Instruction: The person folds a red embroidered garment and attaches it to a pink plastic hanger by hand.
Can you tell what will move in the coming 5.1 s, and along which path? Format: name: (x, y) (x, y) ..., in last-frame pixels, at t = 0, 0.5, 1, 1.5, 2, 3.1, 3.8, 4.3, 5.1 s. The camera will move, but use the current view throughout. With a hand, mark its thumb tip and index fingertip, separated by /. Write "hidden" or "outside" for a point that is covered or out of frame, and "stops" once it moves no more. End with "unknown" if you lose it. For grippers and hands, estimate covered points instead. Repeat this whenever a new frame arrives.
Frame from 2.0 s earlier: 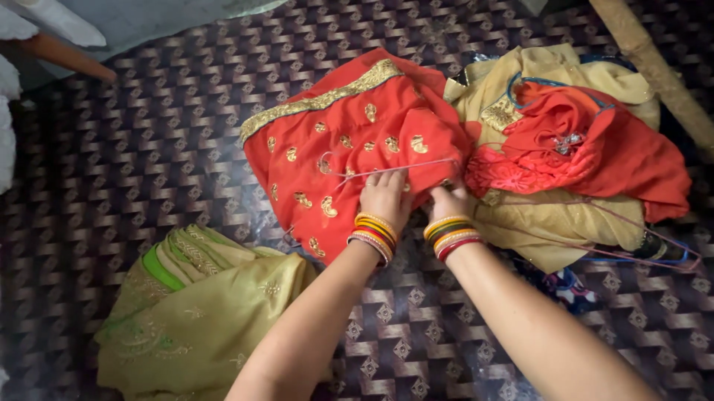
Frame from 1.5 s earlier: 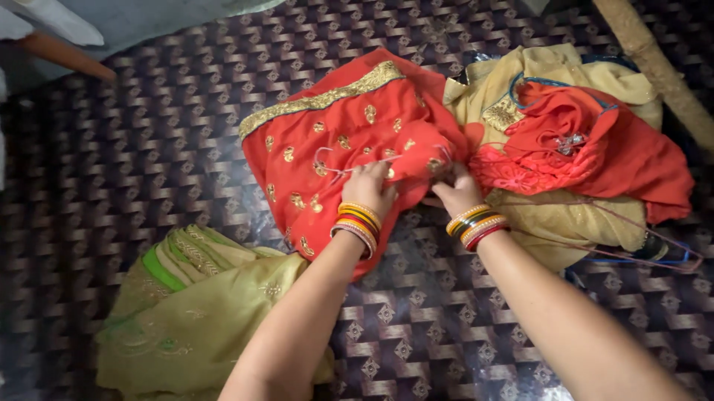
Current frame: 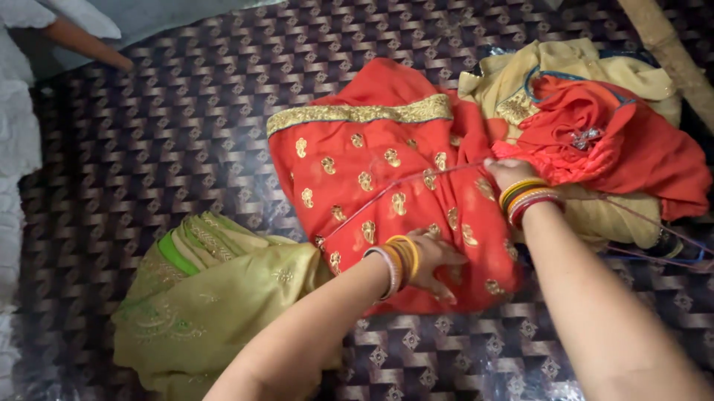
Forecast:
red garment with gold embroidery: (388, 187) (399, 192) (392, 185) (400, 176) (401, 181) (413, 168) (475, 133) (487, 133) (543, 131)
pink hanger: (397, 182) (421, 194) (411, 171) (395, 145) (399, 155) (418, 126) (555, 24) (581, 17) outside
left hand: (453, 292)/(464, 258) (378, 219)/(373, 208) (371, 191)/(371, 188) (357, 164)/(356, 164) (367, 168)/(352, 168) (355, 154)/(340, 149) (386, 155)/(389, 135) (379, 103)/(374, 87) (447, 47)/(440, 6)
right hand: (487, 159)/(489, 163) (451, 189)/(450, 182) (391, 253)/(393, 204) (421, 243)/(409, 228) (438, 187)/(438, 173) (477, 143)/(486, 144) (590, 79)/(595, 101) (640, 60)/(650, 75) outside

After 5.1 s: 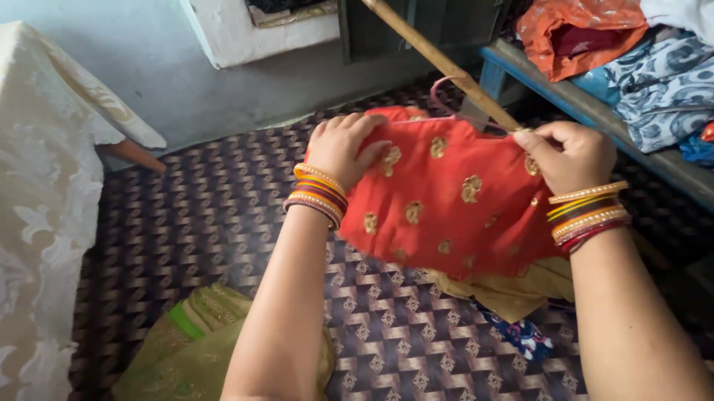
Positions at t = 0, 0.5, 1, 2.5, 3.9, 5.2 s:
red garment with gold embroidery: (446, 195) (434, 204) (423, 200) (438, 187) (434, 203) (447, 201)
pink hanger: (455, 117) (418, 116) (412, 116) (476, 124) (445, 146) (487, 107)
left hand: (384, 147)/(378, 126) (358, 143)/(365, 138) (352, 139)/(357, 134) (354, 139)/(348, 148) (355, 132)/(326, 125) (363, 149)/(350, 143)
right hand: (518, 134)/(527, 140) (512, 155)/(562, 103) (526, 139)/(532, 139) (518, 142)/(524, 142) (490, 158)/(496, 160) (531, 131)/(539, 136)

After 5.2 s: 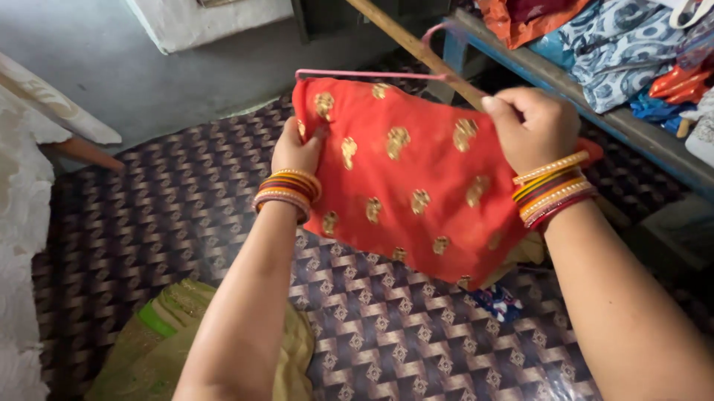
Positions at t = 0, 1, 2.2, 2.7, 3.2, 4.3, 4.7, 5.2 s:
red garment with gold embroidery: (413, 178) (406, 209) (396, 175) (403, 197) (406, 195) (365, 237) (362, 257) (361, 249)
pink hanger: (444, 78) (412, 96) (387, 77) (394, 99) (403, 99) (375, 122) (356, 166) (363, 162)
left hand: (326, 131)/(313, 126) (333, 120)/(335, 116) (314, 108)/(315, 103) (317, 115)/(315, 113) (326, 112)/(325, 108) (288, 172)/(294, 200) (300, 220)/(286, 222) (313, 221)/(280, 204)
right hand: (489, 101)/(497, 106) (505, 95)/(517, 96) (489, 114)/(510, 114) (518, 123)/(509, 128) (478, 135)/(479, 128) (440, 143)/(442, 139) (406, 184)/(409, 185) (409, 184)/(413, 173)

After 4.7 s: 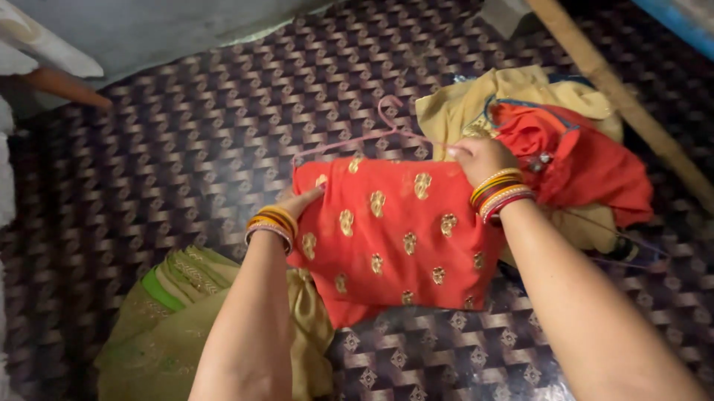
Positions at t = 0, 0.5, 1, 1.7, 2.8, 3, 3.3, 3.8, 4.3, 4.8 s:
red garment with gold embroidery: (393, 234) (389, 221) (378, 224) (378, 216) (384, 218) (384, 216) (386, 214) (379, 212) (374, 209) (370, 202)
left hand: (321, 188)/(304, 187) (336, 190)/(297, 168) (328, 210)/(292, 196) (322, 194)/(323, 199) (309, 186)/(310, 194) (311, 185)/(296, 196) (307, 181)/(296, 184) (348, 260)/(348, 207) (325, 231)/(338, 204) (335, 227)/(338, 210)
right hand: (452, 151)/(455, 151) (455, 149)/(459, 136) (413, 224)/(406, 186) (406, 211)/(393, 190) (375, 220)/(377, 195) (377, 229)/(376, 202) (381, 213)/(382, 188) (394, 265)/(377, 217) (412, 268)/(395, 219) (423, 251)/(413, 241)

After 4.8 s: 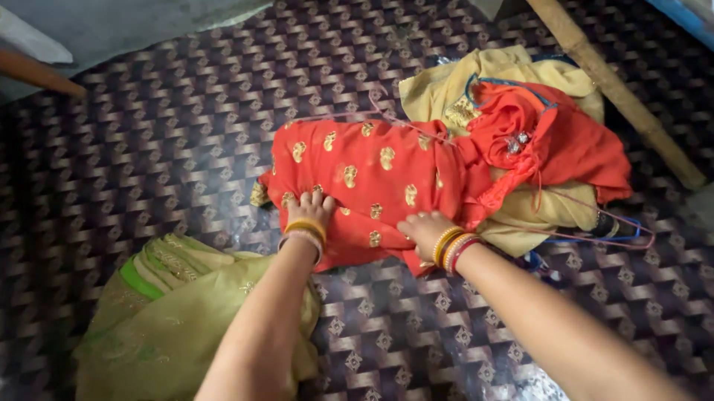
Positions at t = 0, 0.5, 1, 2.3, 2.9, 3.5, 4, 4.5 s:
red garment with gold embroidery: (363, 192) (398, 287) stops
red blouse with blue trim: (535, 143) (535, 143) (535, 143) (643, 78) (509, 103) (422, 161) (445, 173) (445, 145)
left hand: (327, 218)/(329, 201) (363, 216)/(344, 172) (361, 227)/(338, 179) (477, 113)/(466, 74) (408, 77)/(409, 71) (384, 79)/(374, 86) (395, 108)/(392, 92) (367, 47)/(382, 47)
right hand: (416, 240)/(406, 231) (400, 214)/(397, 171) (403, 204)/(402, 165) outside (566, 38)/outside (457, 110)/(468, 91) (468, 109)/(467, 93) (421, 127)/(427, 75)

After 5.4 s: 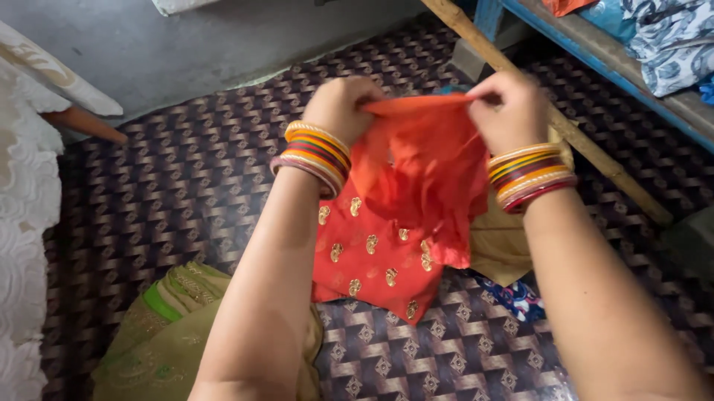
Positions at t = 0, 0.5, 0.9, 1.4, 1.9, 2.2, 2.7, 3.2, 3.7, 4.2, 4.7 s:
pink hanger: (342, 157) (342, 157) (342, 157) (342, 157) (342, 157) (342, 157) (342, 157) (342, 157) (358, 137) (341, 129) (352, 145)
red blouse with blue trim: (422, 162) (405, 162) (450, 151) (451, 90) (444, 129) (432, 177) (393, 214) (399, 205) (389, 227) (389, 214) (392, 224)
left hand: (374, 107)/(387, 90) (365, 101)/(385, 67) (400, 139)/(397, 96) (408, 122)/(396, 110) (401, 178)/(392, 139) (400, 185)/(387, 132) (387, 184)/(388, 163) (344, 177)/(348, 165) (343, 165)/(346, 159) (349, 169)/(357, 160) (352, 175)/(354, 172)
right hand: (472, 99)/(472, 93) (447, 106)/(448, 83) (489, 85)/(484, 87) (530, 35)/(492, 15) (514, 76)/(495, 65) (458, 120)/(442, 117) (385, 191)/(405, 144) (413, 164)/(421, 138) (375, 224)/(381, 198) (374, 191)/(373, 183) (370, 194)/(380, 184)

